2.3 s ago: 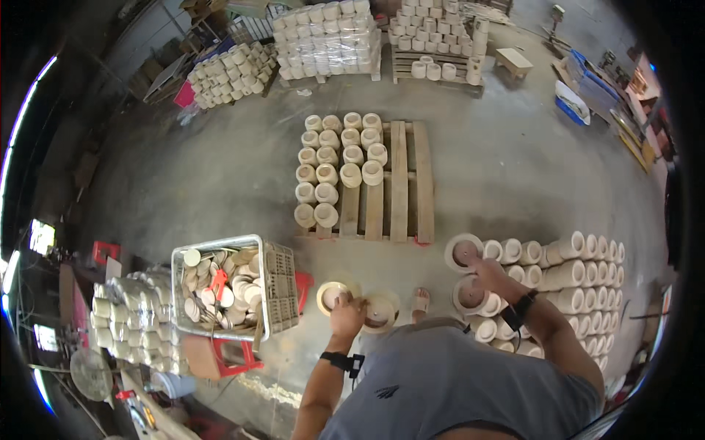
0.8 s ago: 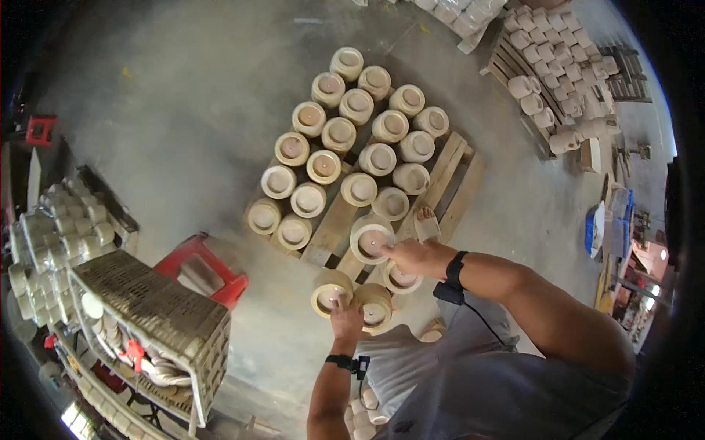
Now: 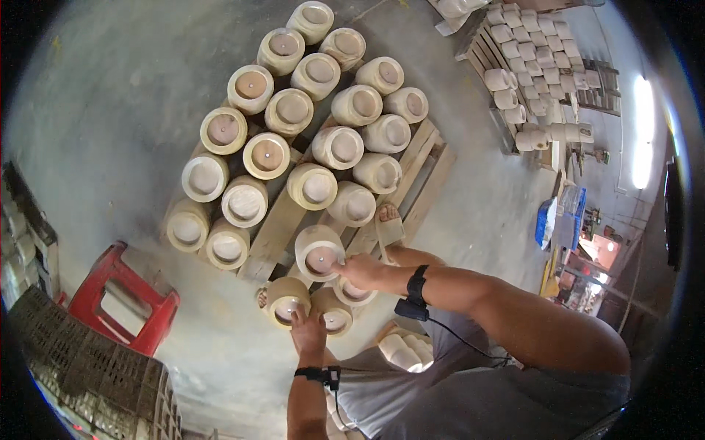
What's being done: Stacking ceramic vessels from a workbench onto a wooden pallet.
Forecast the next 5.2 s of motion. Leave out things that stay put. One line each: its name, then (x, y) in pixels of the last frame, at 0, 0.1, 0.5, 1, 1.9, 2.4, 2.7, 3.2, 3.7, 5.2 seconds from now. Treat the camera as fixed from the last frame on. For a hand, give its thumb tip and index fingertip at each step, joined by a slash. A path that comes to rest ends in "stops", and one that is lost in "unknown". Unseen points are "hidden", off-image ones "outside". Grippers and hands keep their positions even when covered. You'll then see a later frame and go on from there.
yellowish cream ceramic vessel: (289, 305) (285, 307) (279, 287) (271, 274) stops
beige ceramic vessel: (333, 315) (330, 315) (323, 299) (314, 279) stops
pale ceramic vessel with pink center: (319, 254) (316, 255) (305, 244) (289, 226) stops
pale ceramic vessel with pink center: (355, 287) (352, 288) (342, 272) (328, 247) (330, 241) stops
left hand: (322, 318)/(315, 311) (321, 317)/(314, 310) (315, 297)/(310, 294) (314, 282)/(304, 272) (321, 338)/(308, 328) (274, 384)/(274, 379) (251, 389)/(250, 389) (255, 407)/(254, 406) (243, 412)/(244, 415) (252, 407)/(247, 401)
right hand: (350, 276)/(337, 266) (346, 277)/(336, 268) (340, 261)/(325, 253) (333, 241)/(315, 229) (380, 262)/(375, 253) (451, 319)/(449, 305) (436, 344)/(434, 330) (390, 336)/(390, 332) (391, 350)/(390, 347) (370, 408)/(362, 392)

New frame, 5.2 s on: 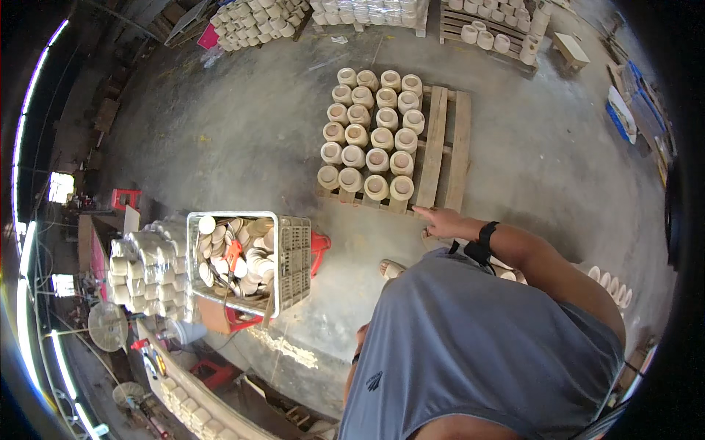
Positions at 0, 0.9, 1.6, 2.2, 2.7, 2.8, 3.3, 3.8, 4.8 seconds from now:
left hand: (377, 320)/(376, 321) (376, 319)/(375, 321) (375, 320)/(374, 321) (374, 322)/(373, 323) (376, 323)/(375, 325) (376, 324)/(375, 326) (387, 342)/(385, 341) (385, 327)/(383, 324) (361, 260)/(362, 258)
right hand: (431, 228)/(418, 209) (441, 225)/(436, 209) (435, 192)/(428, 165) (438, 158)/(436, 133) (439, 133)/(438, 110) (441, 141)/(437, 126) (459, 223)/(459, 222) (487, 220)/(491, 219) (494, 186)/(496, 186)

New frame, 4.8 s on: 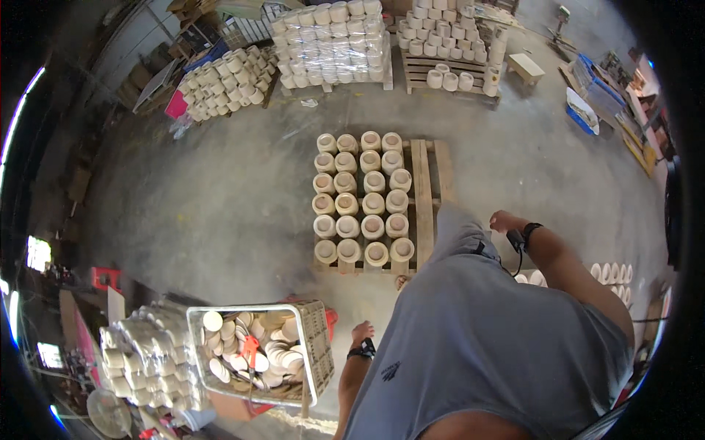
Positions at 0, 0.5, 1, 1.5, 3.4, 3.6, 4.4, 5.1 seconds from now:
left hand: (374, 327)/(375, 324) (375, 331)/(378, 333) (373, 321)/(373, 319) (360, 317)/(362, 319) (431, 412)/(434, 409) (447, 419)/(450, 416) (422, 431)/(425, 428) outside
right hand: (491, 228)/(492, 228) (481, 229)/(478, 225) (499, 235)/(499, 234) (492, 250)/(492, 253) (407, 300)/(409, 296) (347, 355)/(351, 353) (301, 438)/(302, 434) (260, 418)/(257, 415)

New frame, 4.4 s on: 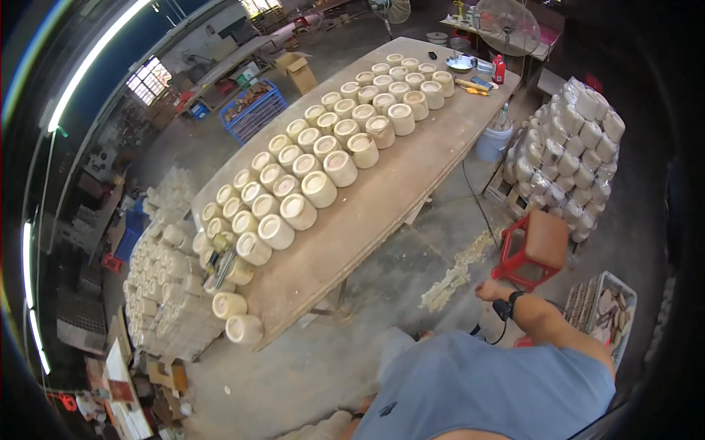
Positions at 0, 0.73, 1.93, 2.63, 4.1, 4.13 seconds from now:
white ceramic vessel: (401, 118) (401, 118) (397, 126) (397, 119) (480, 414) (485, 416)
tan ceramic vessel with brown center: (416, 104) (416, 104) (415, 109) (420, 107) (455, 394) (458, 400)
cream ceramic vessel with yellowish rim: (443, 84) (443, 84) (444, 84) (450, 100) (335, 378) (339, 391)
off-white ceramic vessel: (432, 93) (432, 93) (438, 99) (459, 115) (364, 347) (365, 359)
left hand: (380, 392)/(379, 393) (377, 184)/(375, 186) (413, 124)/(400, 130) (413, 122)/(406, 126) (454, 392)/(456, 399) (459, 396)/(460, 403)
right hand: (477, 295)/(476, 294) (507, 251)/(508, 248) (449, 108)/(449, 102) (465, 125)/(459, 119) (349, 350)/(335, 359) (351, 361)/(338, 371)

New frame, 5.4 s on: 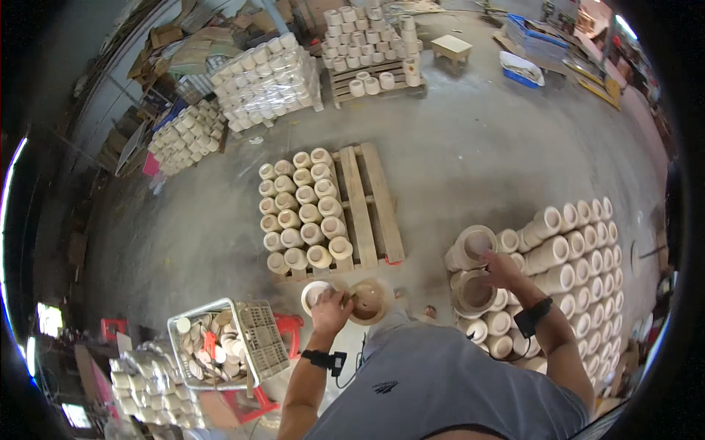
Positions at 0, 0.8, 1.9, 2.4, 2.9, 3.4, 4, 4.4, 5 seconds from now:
white ceramic vessel: (321, 298) (336, 210) (352, 174) (363, 188) (367, 189) (367, 188) (366, 187) (364, 190) (364, 192)
tan ceramic vessel with brown center: (368, 301) (373, 195) (376, 156) (377, 164) (381, 171) stops
cream ceramic vessel with yellowish rim: (477, 245) (439, 123) (361, 106) (347, 143) (343, 154) (339, 152) (345, 157) (340, 158) (339, 159)
off-white ceramic vessel: (475, 293) (460, 163) (389, 111) (370, 142) (363, 150) stops
left hand: (353, 301)/(345, 295) (362, 200)/(356, 199) (370, 159)/(366, 160) (373, 170)/(368, 171) (377, 174)/(373, 175) (380, 172)/(372, 174) (362, 186)/(359, 195) (359, 189)/(356, 199) (386, 181)/(382, 197)
right hand: (484, 279)/(485, 260) (465, 158)/(459, 147) (391, 116)/(381, 117) (374, 148)/(366, 149) (369, 153)/(361, 157) (367, 148)/(358, 152) (360, 155)/(359, 154) stops

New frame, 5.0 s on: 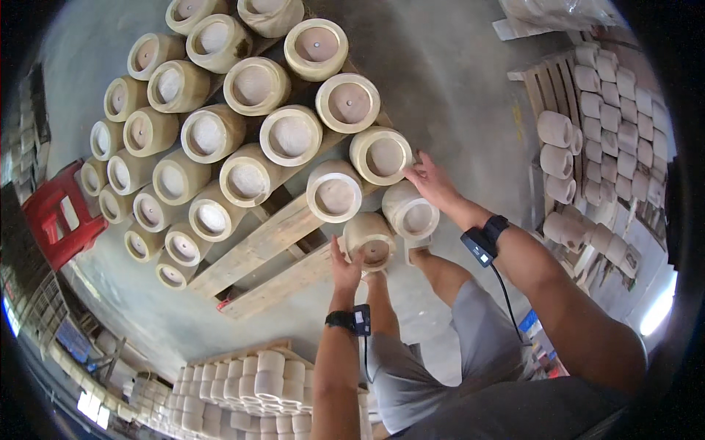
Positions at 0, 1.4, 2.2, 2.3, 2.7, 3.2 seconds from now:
tan ceramic vessel with brown center: (369, 242) (365, 235) (363, 233) (363, 233) (360, 229) (368, 212)
off-white ceramic vessel: (412, 212) (412, 212) (411, 204) (409, 204) (405, 201) (408, 185)
left hand: (360, 248)/(333, 236) (331, 209)/(318, 204) (351, 242)/(327, 230) (358, 247)/(337, 231) (355, 245)/(335, 228) (369, 379)/(366, 368)
right hand: (409, 173)/(422, 155) (405, 166)/(408, 153) (432, 211)/(431, 179) (431, 217)/(428, 185) (427, 211)/(427, 183) (524, 315)/(522, 320)

